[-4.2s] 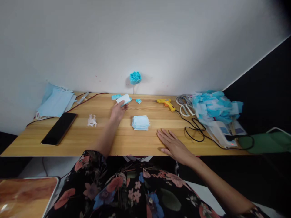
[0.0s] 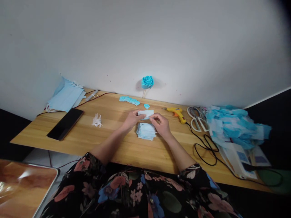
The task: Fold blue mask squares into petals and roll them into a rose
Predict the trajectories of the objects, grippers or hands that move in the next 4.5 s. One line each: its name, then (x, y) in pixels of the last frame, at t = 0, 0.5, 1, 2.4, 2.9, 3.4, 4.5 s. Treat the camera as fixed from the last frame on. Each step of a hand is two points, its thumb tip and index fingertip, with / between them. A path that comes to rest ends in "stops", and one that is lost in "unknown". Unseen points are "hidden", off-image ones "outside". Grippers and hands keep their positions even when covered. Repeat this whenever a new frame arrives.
left hand: (148, 116)/(146, 114) (148, 116)/(147, 114) (147, 118)/(148, 107) (147, 113)/(147, 116) (148, 116)/(148, 118) (151, 118)/(148, 121) (149, 114)/(147, 117)
right hand: (150, 118)/(150, 119) (152, 117)/(151, 116) (151, 117)/(154, 107) (151, 119)/(148, 116) (151, 118)/(150, 118) (152, 117)/(152, 116) (150, 118)/(150, 116)

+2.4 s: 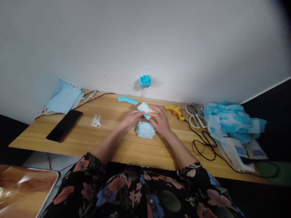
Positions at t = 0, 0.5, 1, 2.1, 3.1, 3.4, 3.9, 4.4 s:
blue and white mask square: (145, 110) (145, 110) (146, 112) (150, 111) (149, 118) stops
left hand: (146, 112)/(146, 115) (147, 114)/(147, 117) (150, 116)/(147, 120) (147, 113)/(146, 115) (151, 116)/(146, 121) (151, 116)/(146, 121) (151, 116)/(147, 119) (149, 115)/(146, 116)

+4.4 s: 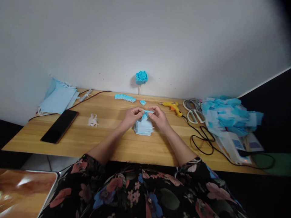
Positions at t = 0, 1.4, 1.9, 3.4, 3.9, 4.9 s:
blue and white mask square: (146, 114) (147, 113) (142, 108) (137, 103) (138, 105) (139, 105)
yellow hot glue gun: (173, 107) (173, 107) (173, 107) (173, 93) (161, 107) (159, 108)
left hand: (146, 112)/(144, 114) (147, 111)/(145, 114) (140, 106)/(138, 110) (135, 102)/(132, 107) (136, 104)/(133, 108) (137, 104)/(133, 109)
right hand: (148, 114)/(147, 110) (147, 114)/(146, 104) (162, 107)/(161, 100) (171, 101)/(167, 98) (163, 110)/(157, 111) (159, 111)/(157, 116)

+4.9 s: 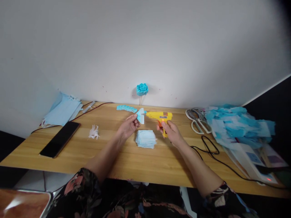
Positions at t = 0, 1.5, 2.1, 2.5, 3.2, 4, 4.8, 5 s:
blue and white mask square: (140, 116) (139, 114) (138, 114) (138, 115) (136, 113) (144, 118) (146, 119) (147, 120)
yellow hot glue gun: (161, 118) (158, 119) (157, 120) (157, 121) (172, 114) (173, 122) stops
left hand: (138, 114)/(135, 119) (137, 112)/(133, 118) (136, 112)/(133, 118) (136, 112)/(134, 116) (134, 111)/(133, 115) (142, 117)/(140, 120) (145, 119)/(144, 121) (145, 119)/(144, 122)
right hand: (161, 121)/(159, 126) (159, 123)/(157, 129) (158, 124)/(158, 133) (158, 125)/(158, 133) (174, 113)/(169, 117) (157, 115)/(153, 109) (145, 120)/(144, 110) (146, 121)/(144, 111)

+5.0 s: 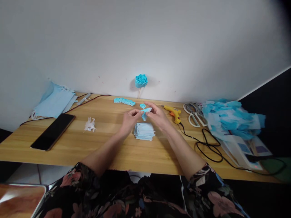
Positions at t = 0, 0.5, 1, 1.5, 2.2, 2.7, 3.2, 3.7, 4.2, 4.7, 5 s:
blue and white mask square: (145, 113) (145, 113) (143, 110) (143, 110) (141, 108) (140, 107) (144, 112) (146, 114) (146, 112) (145, 110) (145, 110)
left hand: (144, 112)/(143, 114) (145, 111)/(142, 115) (142, 109)/(138, 114) (142, 109)/(139, 115) (139, 107)/(136, 111) (138, 106)/(136, 111) (143, 111)/(141, 115) stops
right hand: (145, 113)/(143, 103) (146, 111)/(144, 102) (142, 114)/(141, 104) (144, 114)/(140, 105) (142, 113)/(141, 104) (143, 115)/(141, 105) (148, 108)/(147, 100) (149, 108)/(147, 101) (150, 105)/(147, 101) (144, 112)/(143, 102) (144, 112)/(144, 102)

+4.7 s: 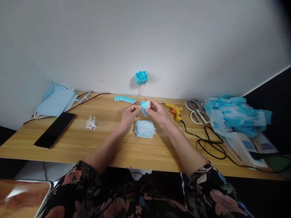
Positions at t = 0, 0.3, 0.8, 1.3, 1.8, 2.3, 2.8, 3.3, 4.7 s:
left hand: (144, 108)/(141, 111) (144, 107)/(142, 111) (145, 109)/(142, 112) (146, 111)/(142, 115) (145, 111)/(142, 114) (142, 108)/(139, 113) (140, 106)/(136, 112) (141, 105)/(135, 111) (144, 106)/(138, 113)
right hand: (144, 109)/(144, 99) (145, 110)/(144, 99) (147, 107)/(145, 99) (149, 105)/(147, 98) (148, 107)/(146, 99) (153, 101)/(152, 93) (158, 96)/(158, 103) (150, 104)/(149, 110) (149, 113)/(146, 115)

